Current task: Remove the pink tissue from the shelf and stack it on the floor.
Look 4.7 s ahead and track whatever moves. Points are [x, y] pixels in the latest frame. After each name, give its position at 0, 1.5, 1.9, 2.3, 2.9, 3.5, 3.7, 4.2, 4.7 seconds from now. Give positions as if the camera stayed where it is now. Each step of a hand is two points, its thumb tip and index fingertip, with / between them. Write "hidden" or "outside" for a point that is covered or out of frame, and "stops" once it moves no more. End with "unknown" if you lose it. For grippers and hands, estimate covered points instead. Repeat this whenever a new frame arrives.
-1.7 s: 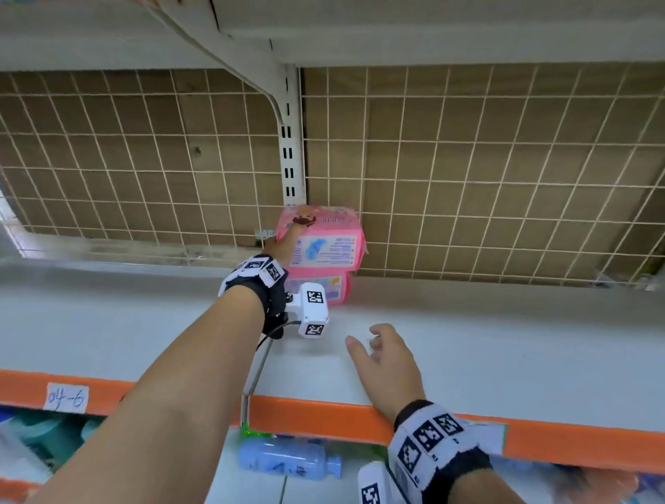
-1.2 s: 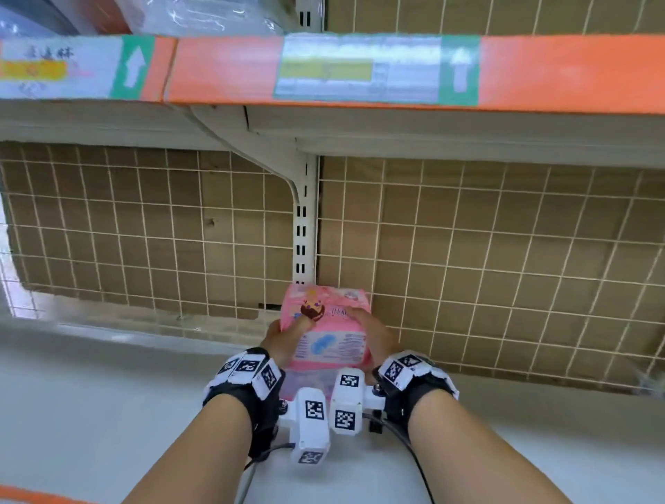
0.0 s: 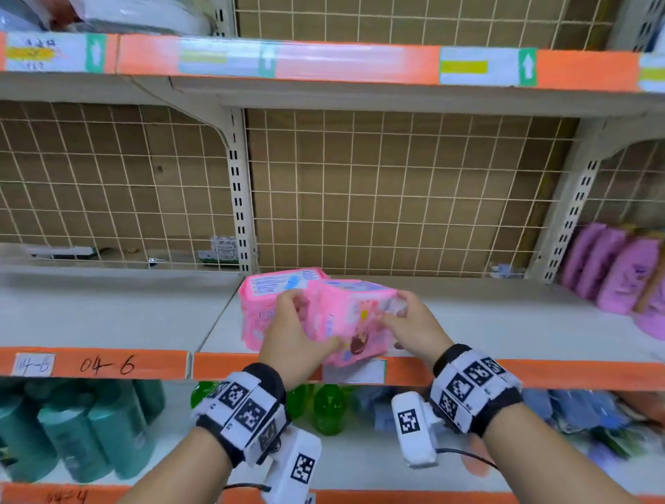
pink tissue pack: [353, 318] [378, 308] [401, 301] [401, 301] [367, 306] [356, 305] [340, 300] outside outside
pink tissue pack: [272, 301] [294, 307] [289, 293] [298, 291] [314, 312] [300, 309] [289, 328] outside outside
left hand: [345, 338]/[314, 293] [287, 323]/[274, 278] [258, 257]/[271, 280] [284, 300]/[256, 256] [320, 342]/[311, 268] [287, 341]/[265, 273] [252, 374]/[230, 298] outside outside
right hand: [376, 313]/[379, 297] [389, 316]/[384, 299] [304, 326]/[331, 250] [321, 281]/[333, 296] [347, 293]/[376, 262] [366, 331]/[382, 265] [340, 342]/[369, 275] outside outside

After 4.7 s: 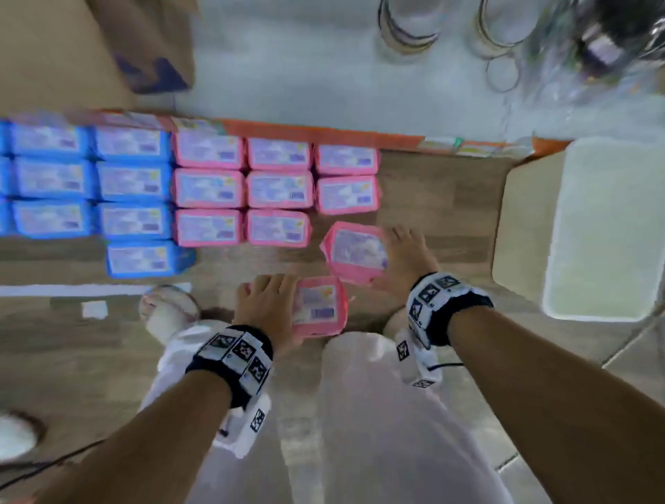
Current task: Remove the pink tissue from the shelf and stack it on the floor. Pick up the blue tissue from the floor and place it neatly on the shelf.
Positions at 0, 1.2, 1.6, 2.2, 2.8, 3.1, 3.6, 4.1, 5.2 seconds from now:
pink tissue pack: [356, 253] [341, 233] [341, 233] hidden hidden hidden hidden hidden hidden
pink tissue pack: [315, 306] [353, 266] [289, 297] hidden hidden hidden hidden hidden hidden
left hand: [306, 323]/[296, 273] [339, 280]/[334, 246] [144, 313]/[150, 305] unknown
right hand: [361, 273]/[381, 222] [366, 262]/[370, 237] [312, 300]/[323, 282] unknown

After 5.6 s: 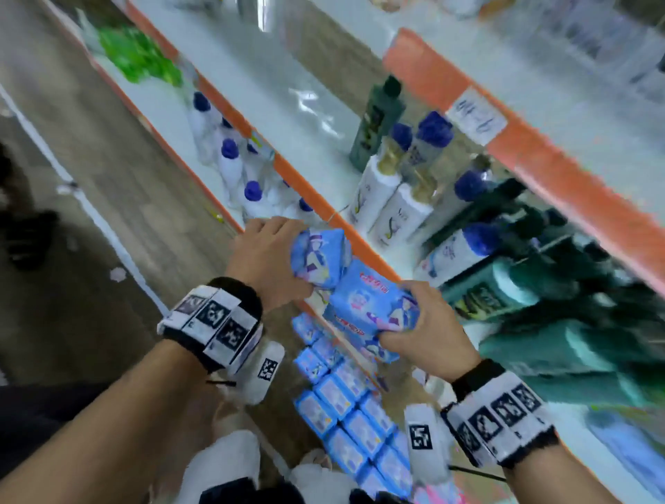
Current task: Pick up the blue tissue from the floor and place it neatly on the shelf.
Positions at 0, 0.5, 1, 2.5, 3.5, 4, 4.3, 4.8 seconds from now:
small blue tissue pack: [319, 257] [586, 41] [530, 71] [569, 11] outside [576, 1] stops
small blue tissue pack: [370, 307] outside [616, 118] [612, 44] [637, 47] [659, 48] stops
left hand: [313, 276]/[302, 233] [565, 106]/outside [532, 64]/[569, 8] [551, 12]/outside [580, 59]/outside [628, 21]/outside [471, 187]/[491, 178] [298, 361]/[300, 361]
right hand: [378, 333]/[389, 292] outside [661, 128]/outside [662, 38]/outside outside outside [544, 205]/[543, 187] [333, 374]/[337, 369]

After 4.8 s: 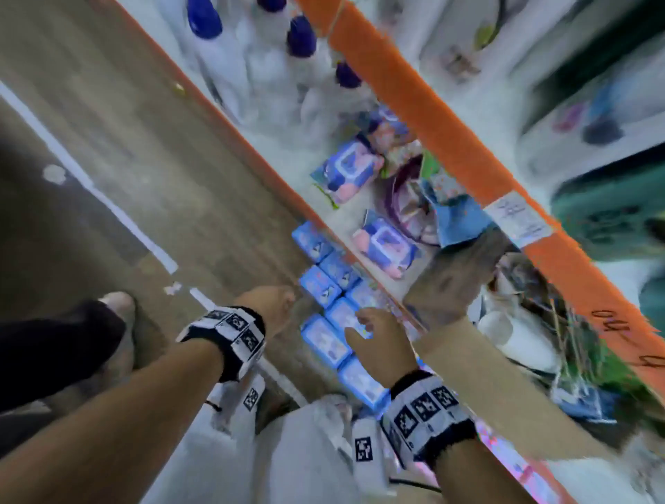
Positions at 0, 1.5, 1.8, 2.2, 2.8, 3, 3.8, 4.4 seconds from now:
small blue tissue pack: [312, 241] [289, 261] [284, 271] [278, 152] hidden hidden hidden hidden
small blue tissue pack: [320, 285] [308, 296] [324, 305] [437, 289] hidden hidden hidden hidden
left hand: [291, 305]/[294, 303] [285, 280]/[280, 252] [287, 296]/[270, 262] [307, 263]/[211, 64] unknown
right hand: [344, 330]/[351, 319] [306, 316]/[320, 292] [320, 331]/[343, 295] [482, 482]/[576, 279] unknown

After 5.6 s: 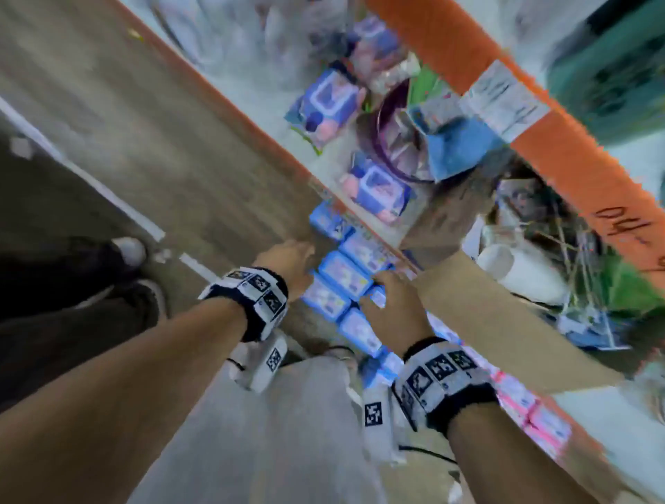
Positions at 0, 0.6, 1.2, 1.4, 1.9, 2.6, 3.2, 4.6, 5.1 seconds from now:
small blue tissue pack: [331, 221] [333, 221] [335, 218] [331, 220] [317, 228] [282, 258] [187, 143] hidden hidden
large blue tissue pack: [323, 297] [323, 297] [323, 297] [323, 297] [323, 297] [315, 293] [313, 220] hidden hidden
left hand: [309, 272]/[310, 251] [332, 233]/[325, 215] [342, 236]/[317, 204] [337, 237]/[318, 208] [324, 252]/[316, 214] [290, 280]/[278, 246] [235, 201]/[158, 85] unknown
right hand: [362, 301]/[369, 283] [332, 279]/[353, 257] [332, 280]/[353, 255] [332, 281]/[352, 255] [333, 281]/[353, 256] [306, 300]/[312, 278] [265, 268]/[322, 171] unknown

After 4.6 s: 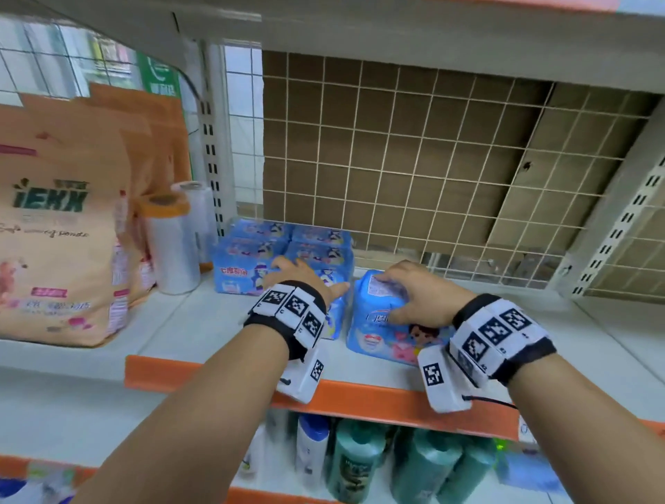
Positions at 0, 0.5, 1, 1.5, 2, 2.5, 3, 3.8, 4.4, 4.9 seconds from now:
small blue tissue pack: [324, 301] [327, 300] [326, 298] [327, 296] [321, 297] [339, 325] hidden hidden hidden hidden
large blue tissue pack: [395, 320] [394, 284] [381, 260] [381, 256] [380, 256] [380, 256] hidden hidden hidden hidden
left hand: [348, 280]/[290, 254] [352, 283]/[298, 252] [354, 283]/[312, 250] [357, 282]/[312, 252] [368, 288]/[322, 249] outside/[370, 501] outside outside outside outside
right hand: [384, 317]/[374, 274] [392, 276]/[381, 254] [376, 253]/[367, 231] [366, 260]/[365, 230] [378, 269]/[375, 246] outside/[409, 488] outside outside outside outside

